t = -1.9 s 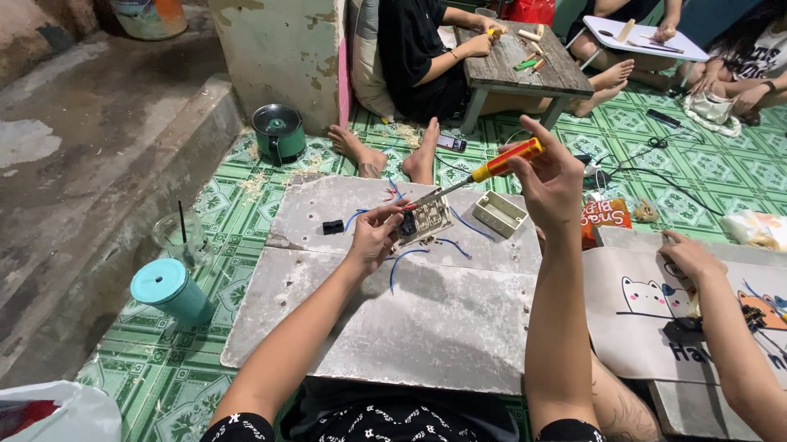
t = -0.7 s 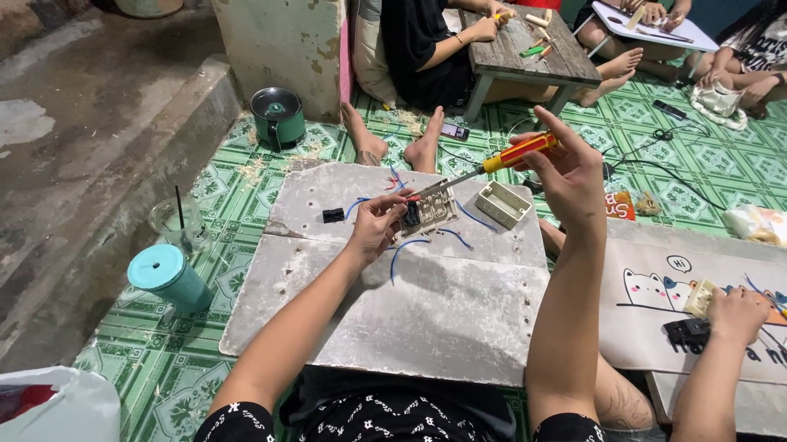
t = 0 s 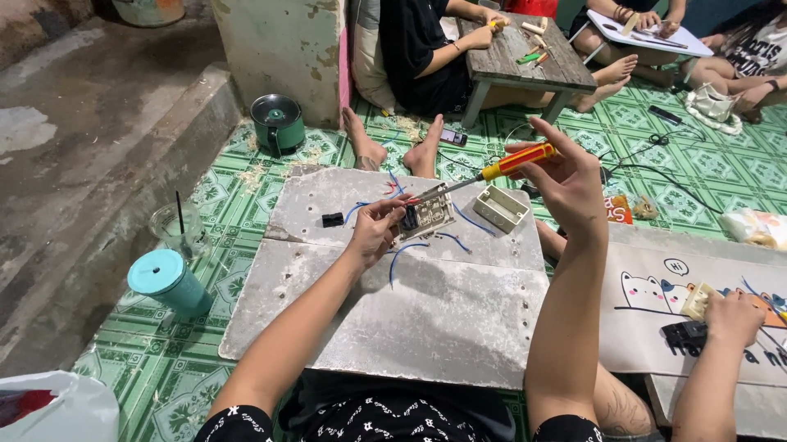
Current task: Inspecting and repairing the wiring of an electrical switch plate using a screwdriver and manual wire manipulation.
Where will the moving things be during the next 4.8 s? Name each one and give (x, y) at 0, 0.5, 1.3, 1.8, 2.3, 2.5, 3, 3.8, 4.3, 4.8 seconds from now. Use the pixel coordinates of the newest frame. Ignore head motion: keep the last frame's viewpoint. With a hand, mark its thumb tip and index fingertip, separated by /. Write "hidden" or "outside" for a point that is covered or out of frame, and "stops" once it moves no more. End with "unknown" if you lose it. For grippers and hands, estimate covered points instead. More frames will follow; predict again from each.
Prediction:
red and yellow screwdriver: (487, 174) (492, 179) (504, 189) (501, 191) (500, 194) (504, 191) (503, 192) (499, 193) (502, 248) (487, 300)
cream switch plate: (425, 214) (430, 220) (436, 225) (437, 225) (437, 228) (438, 227) (439, 225) (438, 225) (426, 243) (416, 283)
left hand: (406, 207)/(406, 200) (412, 215)/(411, 208) (413, 221)/(414, 218) (414, 223)/(414, 216) (416, 224)/(417, 219) (418, 225)/(418, 221) (417, 224)/(418, 220) (419, 222)/(415, 205) (416, 234)/(416, 223) (403, 272)/(407, 261)
right hand: (518, 170)/(531, 118) (524, 174)/(534, 123) (541, 185)/(536, 154) (538, 193)/(530, 163) (530, 190)/(529, 174) (534, 179)/(537, 155) (528, 189)/(537, 158) (519, 191)/(527, 171) (519, 269)/(517, 245) (500, 317)/(495, 296)

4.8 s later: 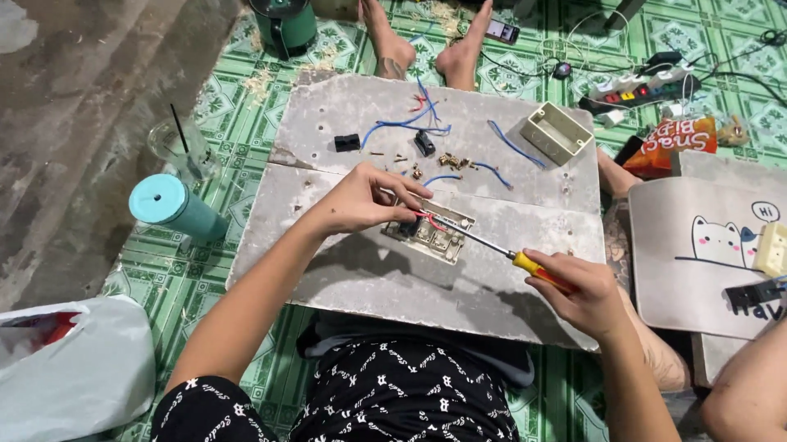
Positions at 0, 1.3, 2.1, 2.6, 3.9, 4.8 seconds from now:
red and yellow screwdriver: (514, 257) (533, 257) (516, 165) (506, 162) stops
cream switch plate: (429, 231) (442, 208) (462, 224) stops
short blue wire: hidden hidden hidden (385, 176) (403, 180) (456, 178)
left hand: (414, 221)/(420, 207) (430, 200)/(437, 196) (444, 163)/(462, 152) (368, 144)/(377, 161) (384, 181)/(389, 180) (439, 170)/(458, 167)
right hand: (527, 277)/(525, 253) (555, 274)/(535, 262) (525, 186)/(523, 163) (467, 185)/(451, 173) (464, 193)/(456, 188) (465, 182)/(468, 175)

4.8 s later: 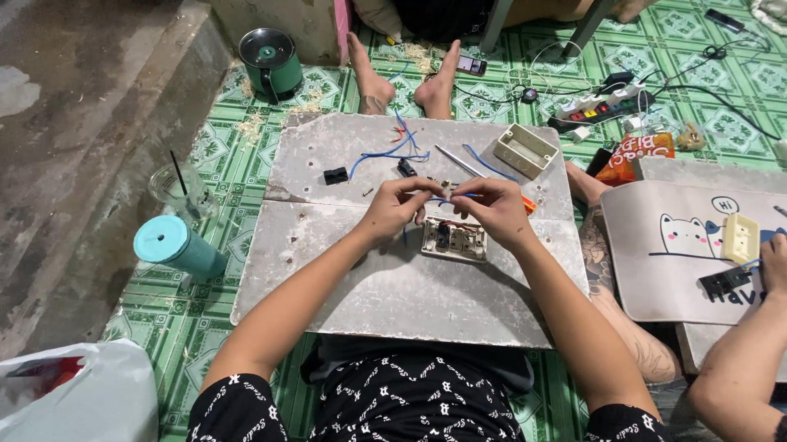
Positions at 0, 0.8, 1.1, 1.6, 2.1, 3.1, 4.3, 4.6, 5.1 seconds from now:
short blue wire: (444, 198) (443, 195) (441, 197) (443, 194) (444, 193) (443, 236) (450, 231) stops
left hand: (428, 192)/(444, 188) (433, 196)/(438, 195) (434, 196)/(438, 196) (437, 195)/(438, 196) (438, 195)/(439, 197) (433, 244)/(444, 223) (435, 247)/(434, 231) (439, 249)/(438, 233) (443, 253)/(442, 232)
right hand: (452, 201)/(455, 195) (448, 197)/(457, 193) (443, 207)/(452, 201) (448, 200)/(452, 191) (449, 202)/(451, 193) (449, 235)/(445, 233) (457, 221)/(450, 214) (467, 187)/(465, 181) (455, 188)/(454, 185)

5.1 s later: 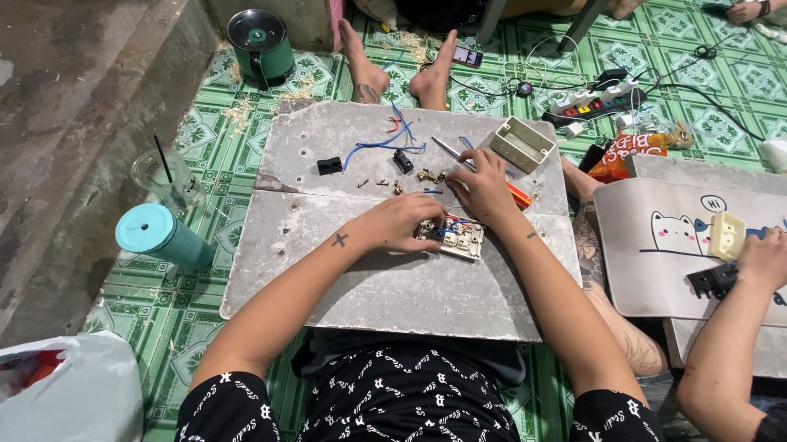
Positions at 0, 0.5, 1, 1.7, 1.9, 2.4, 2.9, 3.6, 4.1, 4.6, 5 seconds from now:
red and yellow screwdriver: (483, 173) (483, 173) (483, 173) (483, 173) (483, 173) (483, 173) (483, 173) (483, 173) (483, 173) (485, 176) (515, 137)
cream switch plate: (449, 235) (450, 235) (452, 212) (447, 180) (447, 178) (446, 180) (448, 180) (446, 178) (439, 173) (416, 143) (413, 143)
short blue wire: (449, 227) (449, 226) (448, 198) (434, 169) (433, 168) (433, 171) (436, 176) (437, 176) (427, 169) (397, 135) (393, 136)
left hand: (438, 248)/(438, 226) (436, 257)/(441, 225) (440, 232)/(432, 208) (434, 204)/(420, 180) (433, 201)/(420, 177) (435, 202)/(424, 181) (434, 193)/(429, 185) (430, 190)/(427, 185) (427, 183)/(422, 177) (396, 151)/(392, 150) (391, 151)/(386, 149)
right hand: (451, 182)/(450, 178) (458, 182)/(459, 176) (475, 168)/(472, 163) (492, 155)/(494, 149) (491, 157)/(496, 151) (444, 188)/(446, 184) (441, 190)/(442, 187) (440, 192)/(442, 187) (472, 163)/(461, 171) (492, 190)/(489, 176) (524, 143)/(551, 128)

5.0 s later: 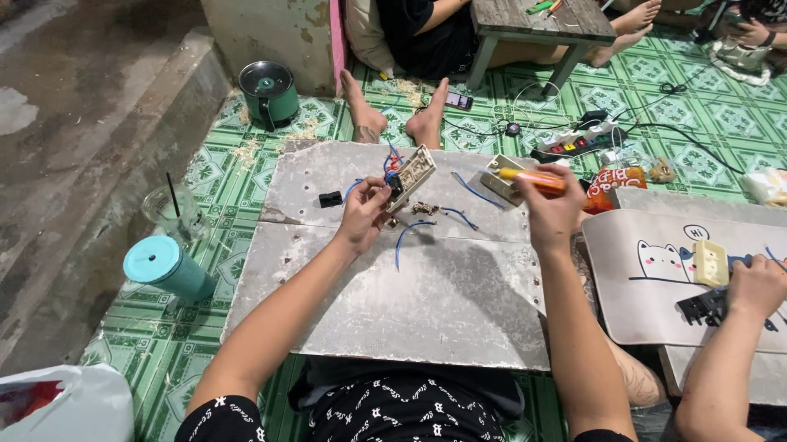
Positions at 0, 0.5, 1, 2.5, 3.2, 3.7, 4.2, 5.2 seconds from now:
red and yellow screwdriver: (502, 173) (507, 187) (501, 195) (498, 194) (495, 188) stops
cream switch plate: (409, 179) (418, 190) (422, 196) (422, 198) (422, 197) (422, 196) (419, 193) (418, 191)
short blue wire: (391, 173) (401, 183) (406, 190) (406, 191) (405, 191) (405, 191) (402, 188) (401, 186)
left hand: (390, 186)/(385, 184) (396, 195)/(391, 193) (403, 202)/(396, 198) (405, 201)/(398, 198) (402, 202)/(396, 198) stops
right hand: (511, 178)/(534, 165) (530, 191)/(568, 160) (524, 198)/(561, 168) (535, 193)/(553, 159) (532, 184)/(568, 142) (543, 181)/(564, 142) (542, 184)/(567, 152) (545, 182)/(563, 148)

